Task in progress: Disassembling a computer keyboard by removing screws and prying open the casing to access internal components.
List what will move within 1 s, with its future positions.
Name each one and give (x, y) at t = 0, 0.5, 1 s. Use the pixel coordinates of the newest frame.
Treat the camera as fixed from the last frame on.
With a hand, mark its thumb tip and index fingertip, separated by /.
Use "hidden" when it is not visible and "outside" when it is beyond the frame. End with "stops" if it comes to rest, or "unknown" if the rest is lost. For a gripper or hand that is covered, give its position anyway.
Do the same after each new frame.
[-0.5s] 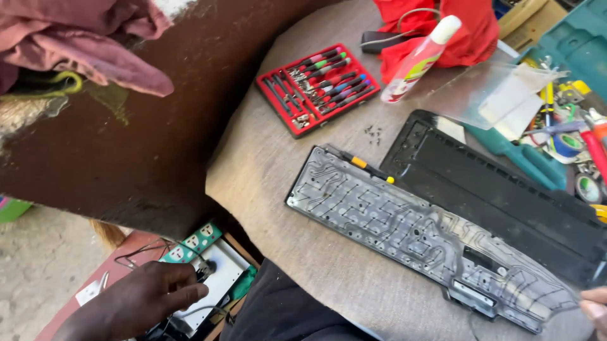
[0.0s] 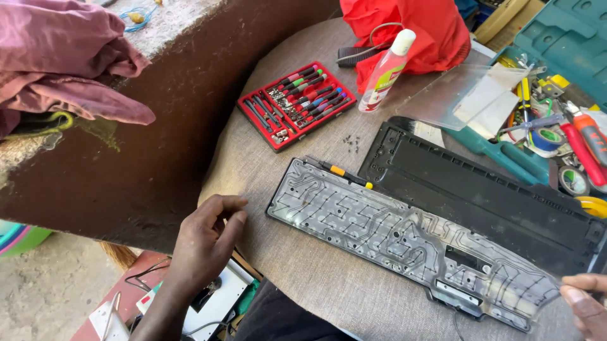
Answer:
transparent keyboard circuit membrane: (408, 239) (398, 240) (388, 232)
left hand: (242, 216)/(247, 207) (224, 228)/(225, 207) (219, 251)/(219, 242)
right hand: (568, 288)/(564, 283) (558, 287)/(558, 280) (547, 279)/(541, 277)

